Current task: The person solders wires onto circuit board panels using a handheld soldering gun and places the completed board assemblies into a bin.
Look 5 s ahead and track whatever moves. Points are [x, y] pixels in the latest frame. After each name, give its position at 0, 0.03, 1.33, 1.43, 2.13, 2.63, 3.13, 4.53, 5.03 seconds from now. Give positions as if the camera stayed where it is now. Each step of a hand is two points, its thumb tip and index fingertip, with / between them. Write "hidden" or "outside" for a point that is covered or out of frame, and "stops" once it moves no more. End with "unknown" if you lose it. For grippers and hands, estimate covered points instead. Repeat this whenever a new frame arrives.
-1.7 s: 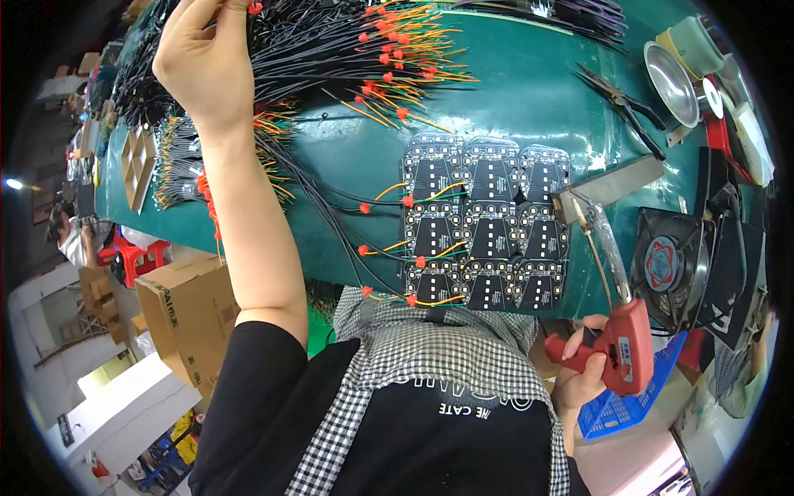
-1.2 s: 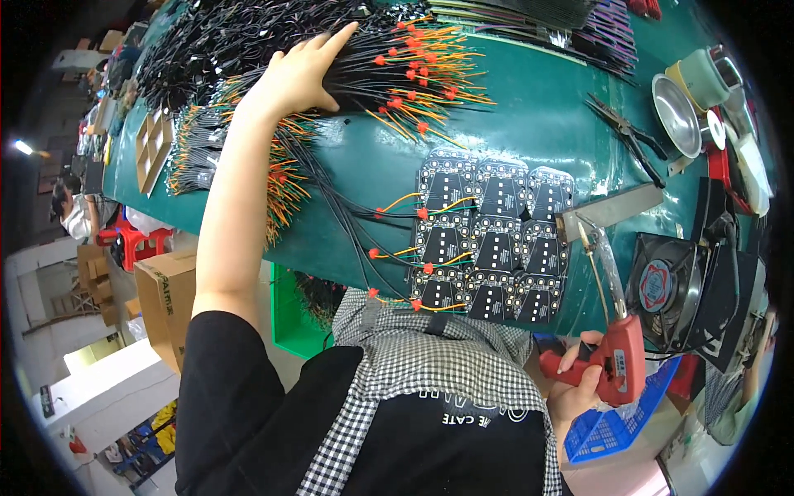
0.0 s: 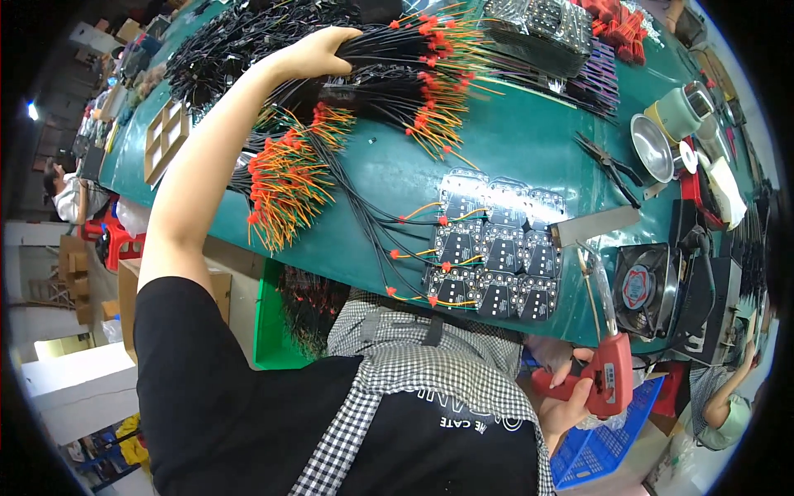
red soldering gun: [612, 356] [611, 355] [607, 351] [608, 352] [600, 345] [605, 346] [614, 355] [621, 366] [618, 382]
bundle of black cables with orange ends: [366, 47] [364, 46] [361, 97] [350, 102] [355, 103] [353, 99] [333, 36] [351, 93] [351, 93]
left hand: [349, 70]/[371, 45] [347, 74]/[366, 49] [341, 97]/[338, 90] [334, 84]/[330, 78] [336, 95]/[333, 88] [343, 65]/[338, 65] [300, 14]/[294, 15] [205, 113]/[210, 109] [202, 116]/[203, 109]
right hand: [587, 380]/[597, 348] [587, 379]/[597, 348] [582, 377]/[594, 348] [582, 377]/[597, 348] [576, 370]/[596, 346] [581, 368]/[601, 346] [592, 375]/[604, 351] [596, 389]/[612, 367] [588, 400]/[610, 373]

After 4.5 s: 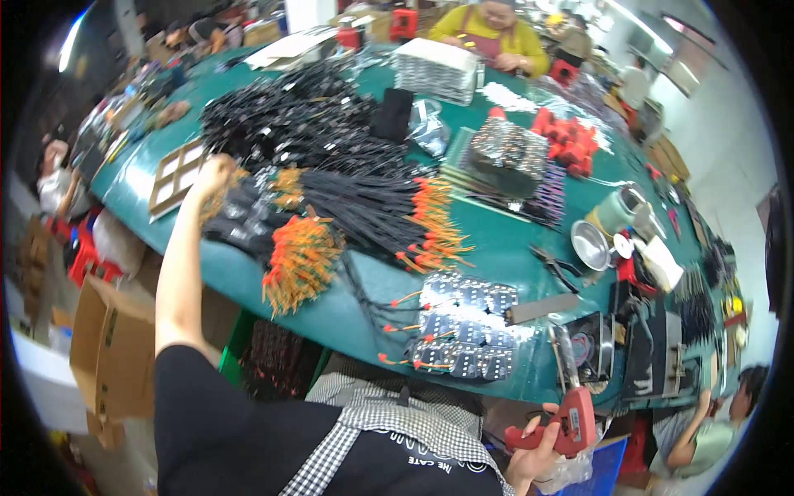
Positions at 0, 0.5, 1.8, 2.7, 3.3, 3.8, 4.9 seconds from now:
red soldering gun: [574, 404] [573, 412] [558, 383] [538, 391] [545, 389] [542, 384] [555, 384]
black cable with red connector: hidden hidden [413, 282] [398, 285] [397, 284] [397, 287] [404, 283]
left hand: [230, 171]/[233, 169] [222, 172]/[224, 167] [483, 298]/[483, 293] [477, 312]/[475, 307] [478, 310]/[476, 305] [474, 307]/[480, 302] [449, 238]/[453, 232]
right hand: [556, 424]/[567, 408] [551, 428]/[565, 408] [543, 402]/[547, 381] [522, 405]/[520, 393] [528, 406]/[527, 390] [526, 398]/[526, 384] [542, 401]/[541, 384]

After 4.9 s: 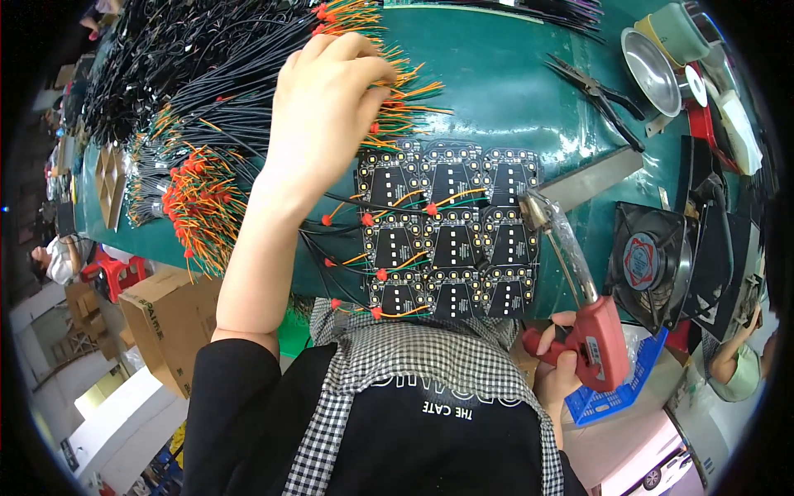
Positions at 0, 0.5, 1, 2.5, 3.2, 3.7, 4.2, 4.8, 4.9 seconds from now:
red soldering gun: [597, 320] [587, 344] [564, 360] [561, 352] [626, 308] [624, 232] [633, 236] [616, 273] [607, 271]
black circuit board panel: [449, 233] [449, 233] [449, 233] [449, 233] [449, 233] [454, 243] [443, 254] [411, 262] [403, 189]
black cable with red connector: hidden [359, 166] [361, 194] [370, 181] [362, 168] [362, 168] [257, 212] hidden hidden
left hand: [380, 87]/[383, 73] [452, 258]/[478, 236] [449, 278]/[476, 258] [446, 265]/[471, 246] [443, 285]/[470, 228] [361, 306]/[402, 237] [317, 285]/[352, 243] [282, 234]/[282, 220] [209, 199]/[217, 188]
right hand: [570, 359]/[580, 303] [557, 382]/[566, 325] [532, 394]/[541, 343] [526, 391]/[545, 336] [618, 361]/[617, 274] [636, 284]/[610, 193] [641, 285]/[624, 196] [617, 315]/[603, 229] [611, 315]/[597, 231]

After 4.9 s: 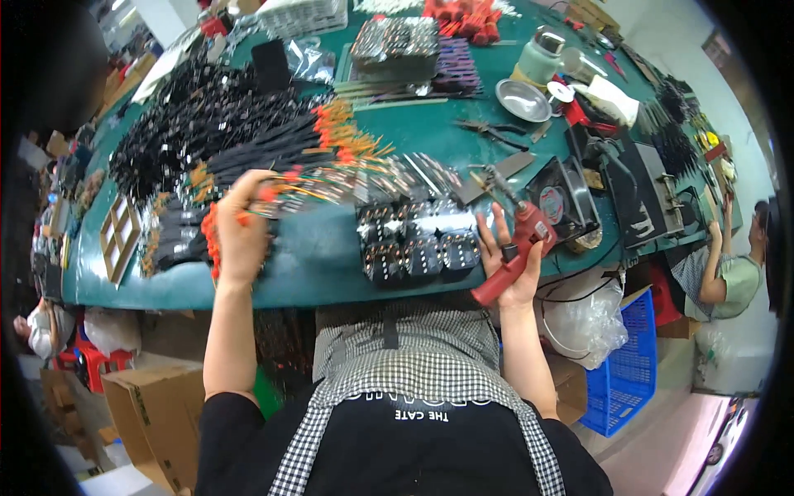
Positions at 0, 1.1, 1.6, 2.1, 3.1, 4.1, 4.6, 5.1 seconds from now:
red soldering gun: [528, 223] [537, 234] [543, 234] [532, 263] [340, 213] [335, 231] [348, 259] [376, 273]
black circuit board panel: [378, 181] [132, 432] [245, 364] hidden hidden hidden hidden hidden
blue spray can with pink cap: hidden hidden hidden [591, 24] [600, 86] [650, 124] [668, 345] [502, 286]
left hand: [269, 187]/[275, 183] [73, 424]/[75, 418] [252, 388]/[245, 379] [305, 354]/[309, 342] [383, 290]/[370, 256] [376, 314]/[371, 273] [403, 354]/[404, 278] [412, 352]/[411, 309]
right hand: [545, 244]/[513, 207] [562, 240]/[525, 200] [555, 232]/[541, 196] [553, 285]/[523, 258] [606, 42]/[612, 33] [666, 54]/[679, 49] [642, 342]/[669, 287] [483, 295]/[506, 274]

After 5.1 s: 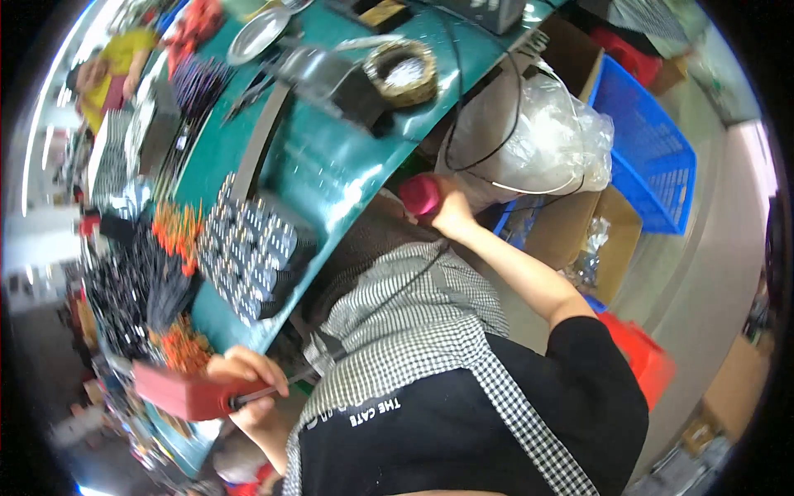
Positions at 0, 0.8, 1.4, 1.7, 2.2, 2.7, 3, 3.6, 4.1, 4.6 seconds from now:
red soldering gun: [174, 389] [163, 314] [168, 310] [200, 303] [333, 243] [309, 163] [276, 169] [259, 233] [277, 237] [286, 239]
black cable with red connector: hidden hidden hidden hidden hidden hidden [174, 312] [191, 314] stops
left hand: [271, 404]/[244, 370] [264, 333]/[231, 320] [269, 333]/[238, 321] [288, 336]/[263, 300] [375, 344]/[360, 310] [196, 267]/[191, 260] [189, 270]/[184, 264] [219, 278]/[218, 278] [220, 272]/[217, 272] [218, 271]/[215, 273]
right hand: [413, 220]/[420, 179] [400, 165]/[401, 152] [403, 170]/[416, 151] [414, 182]/[421, 177] [357, 331]/[329, 225] [327, 223]/[320, 172] [286, 226]/[292, 170] [258, 284]/[278, 239] [268, 291]/[296, 237] [281, 290]/[301, 239]

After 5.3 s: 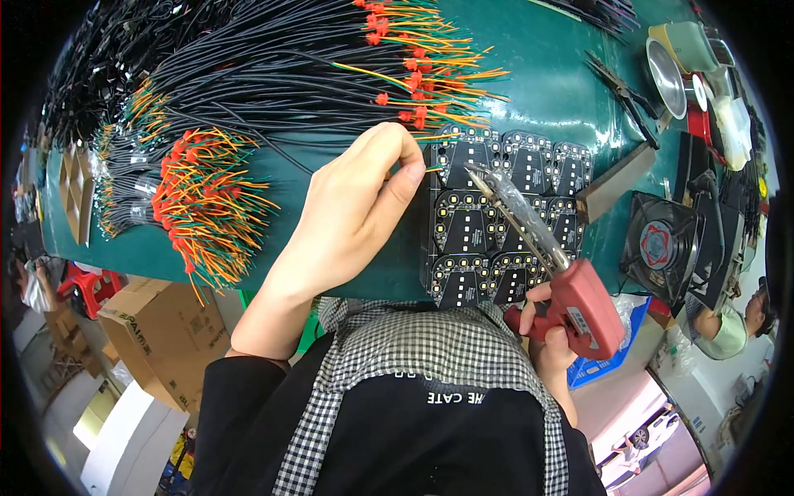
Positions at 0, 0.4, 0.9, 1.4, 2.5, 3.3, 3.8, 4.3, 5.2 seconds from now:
red soldering gun: [577, 285] [566, 286] [550, 296] [600, 284] [597, 292] [571, 298] [582, 299] [569, 298] [617, 298]
black cable with red connector: [298, 165] [295, 174] [296, 175] [303, 182] stops
black cable with red connector: [310, 145] [310, 145] [310, 145] [307, 148] [353, 166] [356, 162] [363, 161] [370, 162] [388, 172]
left hand: [420, 178]/[408, 168] [415, 183]/[410, 176] [414, 184]/[410, 176] [429, 148]/[428, 133] [467, 197]/[486, 174] [465, 200]/[489, 173] [464, 202]/[489, 177] [465, 204]/[492, 179] [424, 94]/[435, 77]
right hand: [554, 340]/[547, 275] [549, 333]/[542, 274] [499, 331]/[537, 278] [580, 332]/[573, 271] [578, 341]/[573, 282] [531, 332]/[564, 281] [553, 338]/[568, 276] [526, 326]/[550, 287] [602, 340]/[589, 284]

